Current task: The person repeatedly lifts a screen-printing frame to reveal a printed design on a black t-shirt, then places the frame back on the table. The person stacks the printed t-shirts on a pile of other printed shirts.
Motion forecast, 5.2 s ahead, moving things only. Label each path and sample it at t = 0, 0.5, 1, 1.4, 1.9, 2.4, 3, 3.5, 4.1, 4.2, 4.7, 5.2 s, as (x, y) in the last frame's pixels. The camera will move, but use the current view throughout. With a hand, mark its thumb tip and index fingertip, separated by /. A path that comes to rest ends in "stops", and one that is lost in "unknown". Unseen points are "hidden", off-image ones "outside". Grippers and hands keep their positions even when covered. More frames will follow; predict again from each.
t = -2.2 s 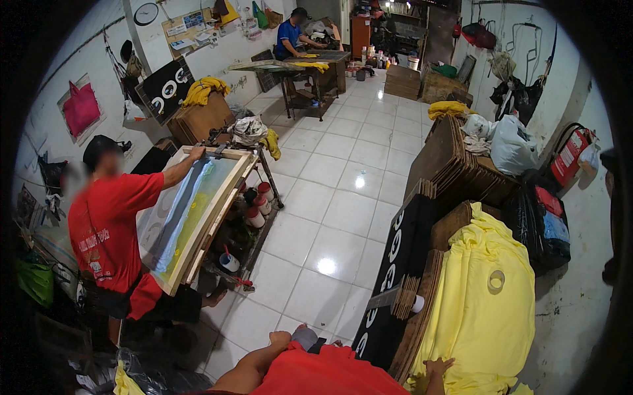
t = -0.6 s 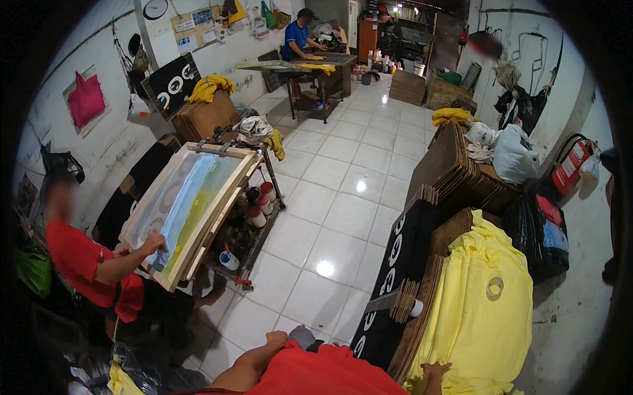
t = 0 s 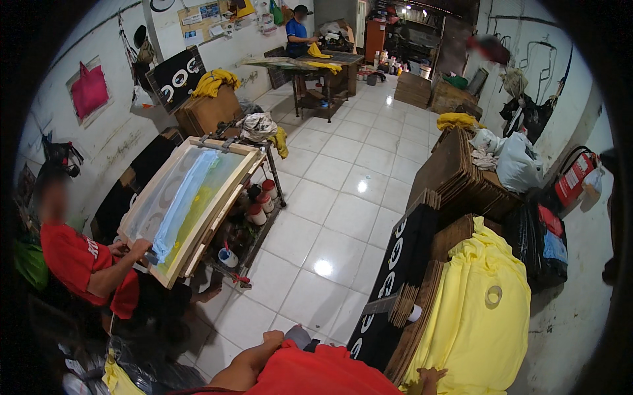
left hand: (280, 340)/(279, 340) (279, 340)/(278, 339) (279, 338)/(278, 338) (279, 337)/(278, 337) (279, 337)/(277, 336) (278, 336)/(276, 335) (267, 337)/(266, 338) stops

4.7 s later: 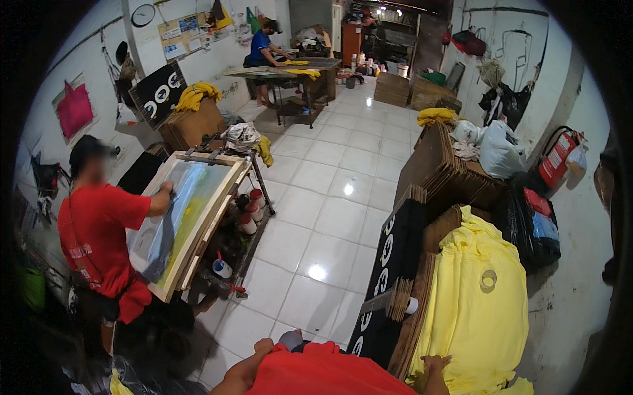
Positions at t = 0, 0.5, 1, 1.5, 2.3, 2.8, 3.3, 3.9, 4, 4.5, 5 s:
board with black printed t-shirt: hidden hidden hidden hidden hidden hidden hidden hidden hidden (176, 212) (171, 198)
left hand: (272, 347)/(269, 346) (271, 349)/(266, 348) (269, 347)/(265, 347) (269, 346)/(265, 345) (256, 336)/(254, 337) (223, 325)/(223, 327) (245, 328)/(244, 330) (246, 338)/(245, 340) (232, 332)/(233, 333) (174, 282)/(176, 285) (170, 269)/(169, 272)
right hand: (421, 358)/(436, 360) (422, 358)/(436, 361) (422, 358)/(437, 359) (423, 356)/(436, 360) (419, 352)/(427, 351) (390, 335)/(396, 337) (377, 356)/(380, 356) (375, 334)/(377, 333) (369, 329)/(370, 328) (251, 260)/(254, 259) (201, 212)/(200, 213)

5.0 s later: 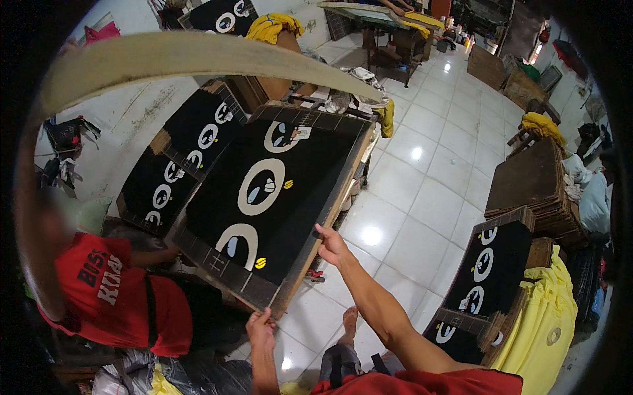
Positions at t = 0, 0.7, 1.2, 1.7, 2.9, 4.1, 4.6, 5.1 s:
board with black printed t-shirt: (265, 196) (365, 252) (478, 289) (521, 284) (441, 313) (465, 303) (470, 284) (472, 281)
left hand: (266, 307)/(264, 312) (268, 324)/(269, 331) (477, 218)/(446, 201) (584, 176)/(561, 176) (502, 341)/(513, 325) (348, 366)/(342, 366) (336, 374)/(334, 374) (351, 362)/(351, 365)
right hand: (319, 226)/(315, 223) (441, 337)/(441, 319) outside outside (481, 363)/(486, 358) (486, 313)/(490, 312) (487, 292)/(489, 293) (489, 289)/(491, 290)

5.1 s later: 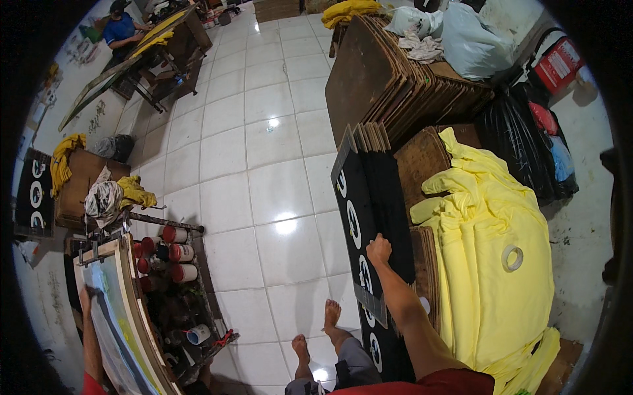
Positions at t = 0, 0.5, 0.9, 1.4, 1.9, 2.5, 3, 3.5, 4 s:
left hand: outside (271, 387)/(270, 388) (257, 379)/(257, 380) (254, 384)/(255, 386) outside outside stops
right hand: (372, 242)/(378, 239) (359, 306)/(366, 298) (346, 366)/(351, 365) (345, 377)/(348, 377) (367, 385)/(367, 385) (388, 382)/(386, 384) (381, 384)/(381, 388) (381, 382)/(379, 384) (375, 385)/(373, 386)

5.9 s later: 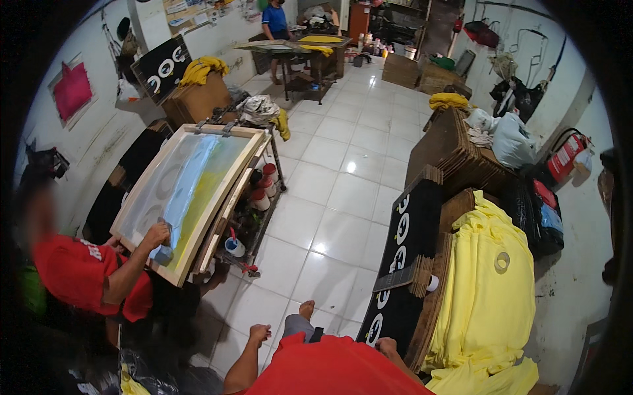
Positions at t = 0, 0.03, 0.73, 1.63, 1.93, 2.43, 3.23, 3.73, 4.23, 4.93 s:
board with black printed t-shirt: hidden hidden hidden hidden hidden hidden (185, 189) (179, 181) (225, 202) (318, 234)
left hand: (272, 326)/(272, 330) (267, 325)/(267, 329) (244, 311)/(244, 314) (246, 324)/(245, 327) (248, 329)/(248, 332) (243, 324)/(243, 327) (177, 257)/(180, 261) (167, 256)/(165, 257) (154, 256)/(150, 254) (252, 50)/(248, 49)
right hand: (378, 342)/(376, 344) (377, 342)/(375, 344) (350, 322)/(349, 323) (358, 331)/(357, 331) (359, 322)/(358, 322) (350, 326)/(349, 326) (219, 226)/(223, 222) (209, 199)/(209, 197) (282, 255)/(282, 243) (338, 372)/(353, 343)

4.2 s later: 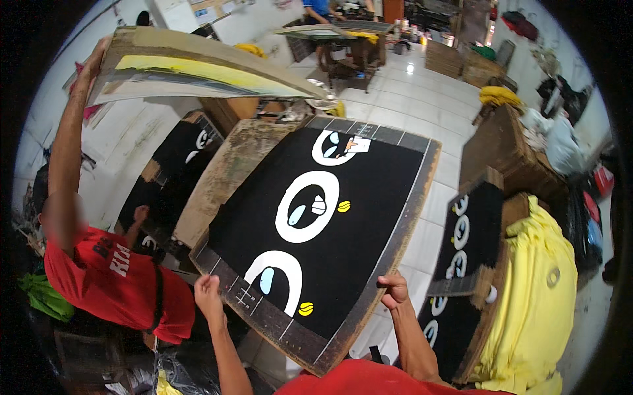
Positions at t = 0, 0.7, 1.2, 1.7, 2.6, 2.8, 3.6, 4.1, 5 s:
board with black printed t-shirt: (313, 217) (466, 234) (448, 328) (368, 320) (389, 347) (398, 342) (405, 340) stops
left hand: (217, 278)/(211, 275) (427, 40)/(387, 33) (513, 286)/(493, 246) (384, 377)/(390, 361) (275, 350)/(275, 342) (274, 352)/(270, 345) (272, 352)/(269, 349) (288, 350)/(285, 345) (283, 327)/(279, 325)
right hand: (381, 279)/(380, 265) outside/(452, 368) outside/(368, 387) outside/(396, 390) (394, 363)/(399, 364) (399, 367)/(403, 366) (409, 366)/(414, 364) (403, 373)/(407, 374) (367, 374)/(368, 375)

